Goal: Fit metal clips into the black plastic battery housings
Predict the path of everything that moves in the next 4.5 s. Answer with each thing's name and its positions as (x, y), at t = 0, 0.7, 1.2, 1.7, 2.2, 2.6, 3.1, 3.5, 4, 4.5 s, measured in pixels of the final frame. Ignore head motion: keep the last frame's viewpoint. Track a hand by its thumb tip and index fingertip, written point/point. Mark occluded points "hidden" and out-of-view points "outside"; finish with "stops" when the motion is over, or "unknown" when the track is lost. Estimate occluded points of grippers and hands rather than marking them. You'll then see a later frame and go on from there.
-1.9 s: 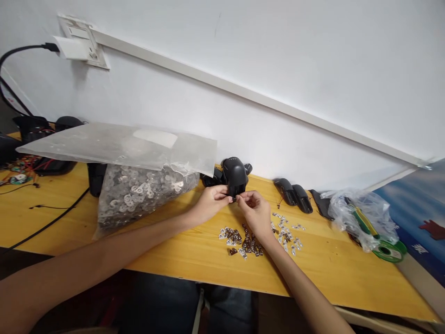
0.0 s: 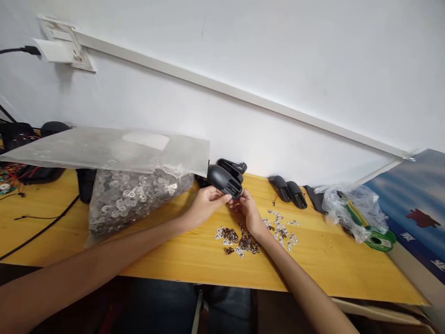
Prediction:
black plastic battery housing: (224, 180) (225, 182) (225, 180) (247, 181) (319, 185) (310, 195) (315, 198) stops
black plastic battery housing: hidden hidden hidden (228, 182) (226, 186) (227, 188) (236, 186) (235, 181) (256, 176) (249, 181)
left hand: (233, 199)/(230, 197) (234, 201)/(232, 202) (232, 198)/(232, 197) (234, 200)/(232, 200) (225, 199)/(229, 181) (228, 196)/(234, 181) (233, 200)/(236, 174) (219, 181)/(229, 173) (227, 198)/(230, 182) (230, 197)/(231, 187)
right hand: (239, 198)/(235, 199) (237, 200)/(234, 200) (240, 195)/(237, 191) (253, 186)/(253, 183) (325, 188)/(321, 190) (314, 198)/(313, 201) (265, 197)/(278, 179) (233, 191)/(240, 175) (263, 178)/(251, 176) (257, 183)/(240, 182)

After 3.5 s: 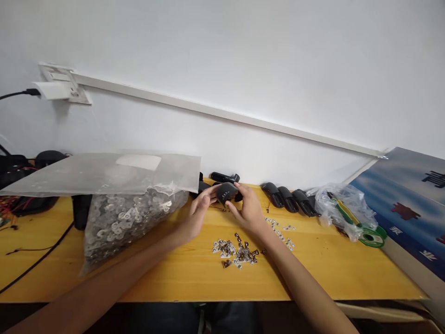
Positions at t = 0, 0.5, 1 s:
black plastic battery housing: (227, 193) (247, 186) (241, 191)
left hand: (211, 195)/(221, 186) (222, 210)/(224, 193) (224, 209)/(225, 198)
right hand: (227, 202)/(232, 186) (253, 187)/(243, 186) (248, 192)/(233, 193)

